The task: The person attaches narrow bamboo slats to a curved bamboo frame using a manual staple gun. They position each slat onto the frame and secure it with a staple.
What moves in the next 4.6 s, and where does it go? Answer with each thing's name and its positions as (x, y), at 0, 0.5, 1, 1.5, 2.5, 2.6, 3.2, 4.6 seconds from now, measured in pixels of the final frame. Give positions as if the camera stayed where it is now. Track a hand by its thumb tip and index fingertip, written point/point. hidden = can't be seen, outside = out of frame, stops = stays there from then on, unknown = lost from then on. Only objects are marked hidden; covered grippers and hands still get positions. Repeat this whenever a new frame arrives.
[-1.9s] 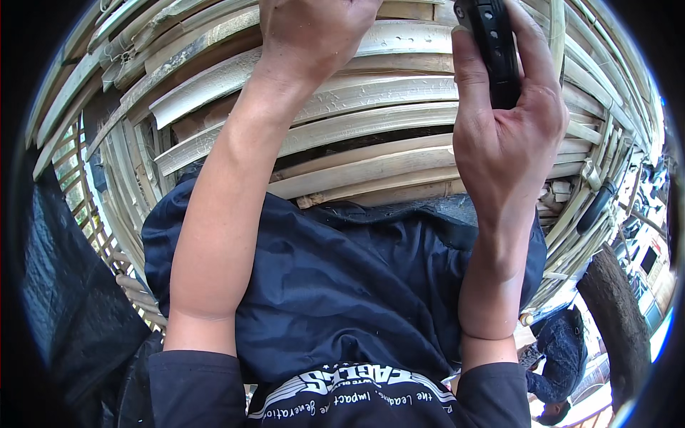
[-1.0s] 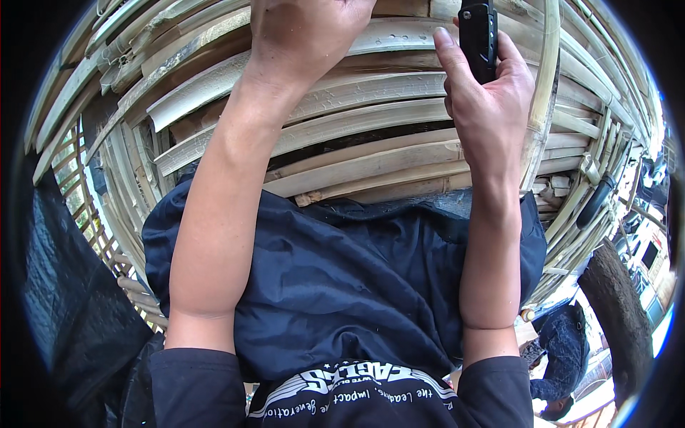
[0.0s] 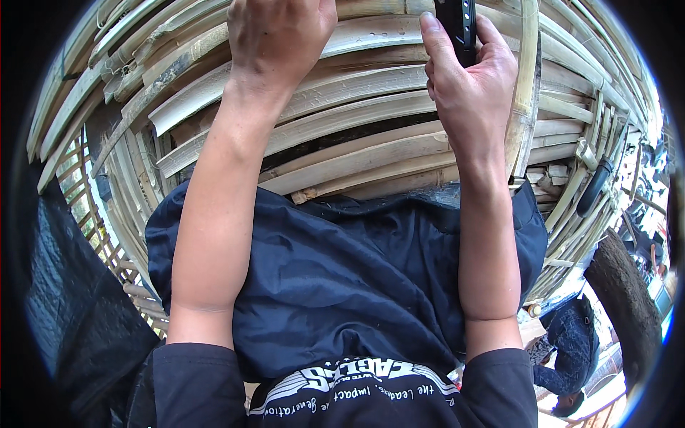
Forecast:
black multi-tool hammer: (457, 19) (464, 18) (448, 20) (450, 22) (450, 27) (449, 28) (426, 32) (437, 28)
narrow bamboo slat with dark stain: (201, 48) (196, 60) (195, 66) (199, 67) (195, 63) (194, 61) (189, 65) (200, 63)
right hand: (424, 15)/(433, 16) (423, 13)/(442, 21) (408, 13)/(425, 16) (408, 12)/(424, 14) (398, 20)/(424, 10) (392, 23)/(421, 4) (376, 34)/outside (390, 26)/(418, 6)

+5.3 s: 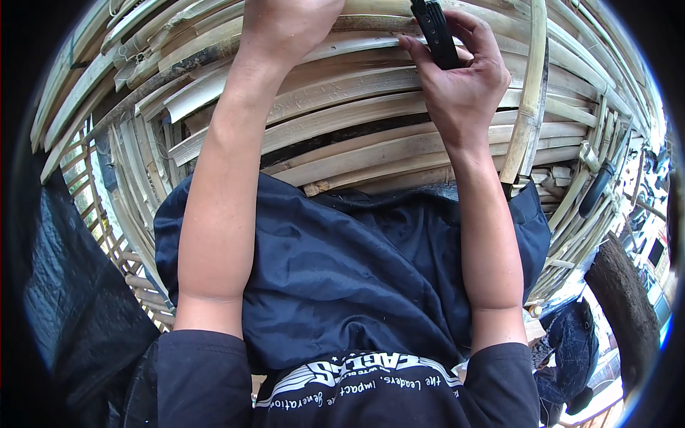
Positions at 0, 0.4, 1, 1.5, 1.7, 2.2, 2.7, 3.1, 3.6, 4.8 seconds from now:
black multi-tool hammer: (436, 30) (474, 28) (465, 27) (472, 30) (488, 25) (455, 23) (452, 31) (432, 37) (433, 33) (436, 38)
right hand: (412, 25)/(436, 13) (437, 24)/(456, 28) (433, 25)/(452, 28) (433, 30)/(452, 32) (445, 19)/(463, 26) (419, 22)/(440, 13) (415, 28)/(439, 17) (390, 38)/(424, 24) (400, 28)/(419, 10) (402, 22)/(415, 11)

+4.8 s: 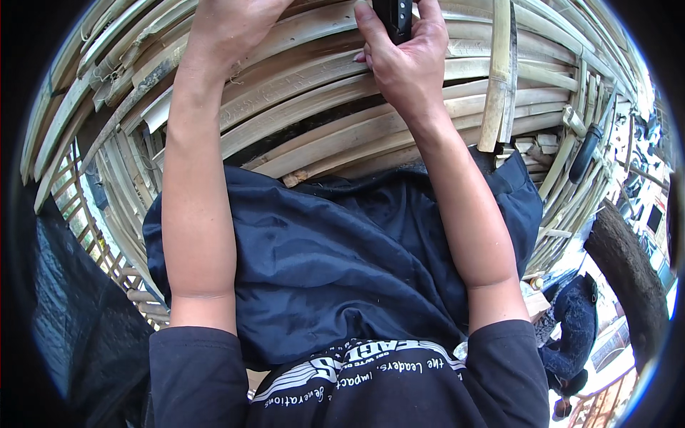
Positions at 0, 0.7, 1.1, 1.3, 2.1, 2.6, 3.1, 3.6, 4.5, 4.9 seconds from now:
black multi-tool hammer: (395, 15) hidden hidden hidden outside outside hidden hidden outside (402, 2)
narrow bamboo slat with dark stain: (177, 53) (174, 61) (169, 59) (165, 65) (170, 62) (173, 61) (170, 64) (172, 63) (177, 55) (165, 66)
right hand: (358, 3)/outside outside outside outside outside outside outside outside outside (385, 21)/outside

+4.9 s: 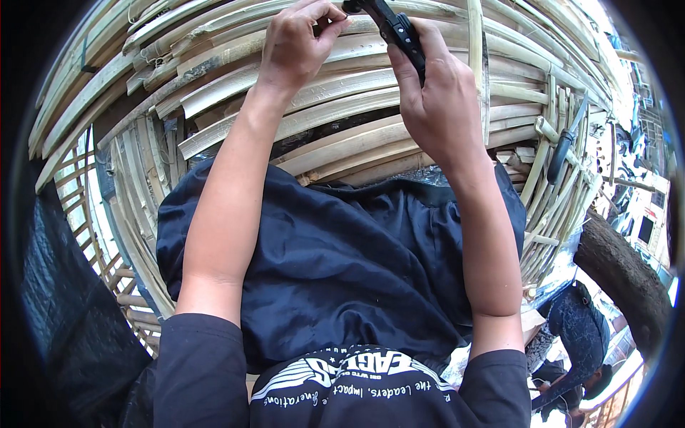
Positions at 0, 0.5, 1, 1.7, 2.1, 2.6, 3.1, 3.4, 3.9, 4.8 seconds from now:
black multi-tool hammer: (402, 35) (397, 36) (414, 49) (385, 50) (394, 49) (401, 50) (403, 50) (380, 53) (386, 53) (392, 52)
right hand: (391, 48)/(407, 25) (378, 52)/(394, 29) (387, 56)/(407, 32) (378, 58)/(392, 23) (386, 60)/(405, 24) (392, 57)/(413, 24) (386, 54)/(404, 22) (374, 61)/(387, 27) (381, 54)/(393, 25) (400, 48)/(420, 19)

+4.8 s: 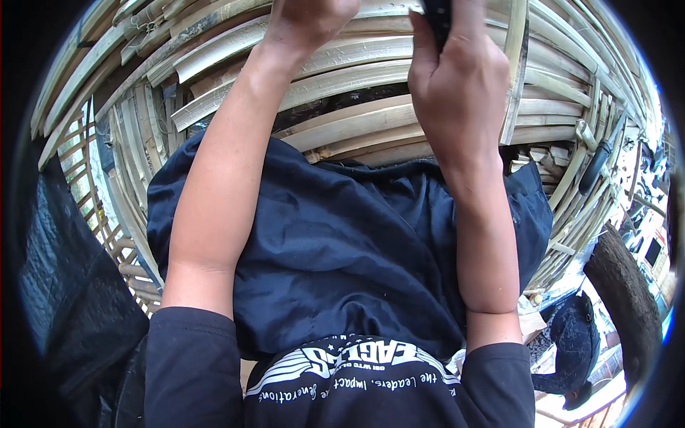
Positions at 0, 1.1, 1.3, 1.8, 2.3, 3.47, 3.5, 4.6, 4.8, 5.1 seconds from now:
black multi-tool hammer: (437, 15) (477, 25) (446, 26) (486, 18) (477, 22) (469, 24) (469, 24) (477, 6) (449, 7) (439, 7)
right hand: (448, 12)/outside (434, 20)/outside (419, 17)/outside (467, 11)/(482, 0) (458, 17)/(472, 6) (438, 20)/(458, 12) (438, 21)/(459, 12) outside (432, 5)/outside (421, 2)/outside

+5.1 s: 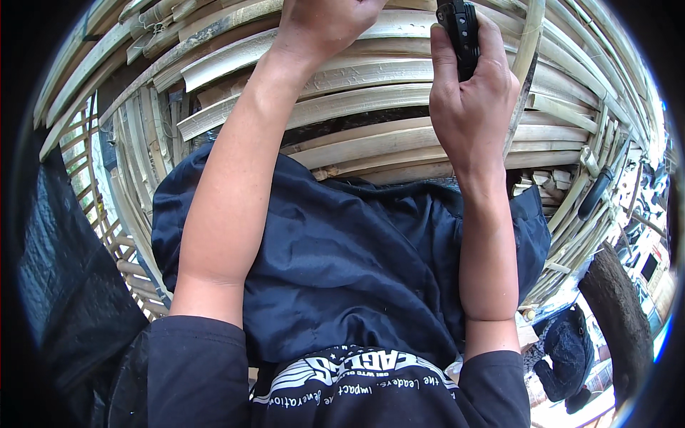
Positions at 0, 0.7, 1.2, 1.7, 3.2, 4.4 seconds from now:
black multi-tool hammer: (460, 32) (451, 29) stops
left hand: outside outside outside outside outside (386, 52)/outside
right hand: (442, 26)/(456, 9) (434, 27)/(446, 8) (425, 30)/(437, 11) (430, 29)/(445, 8) (424, 28)/(446, 15) (423, 28)/(443, 13)

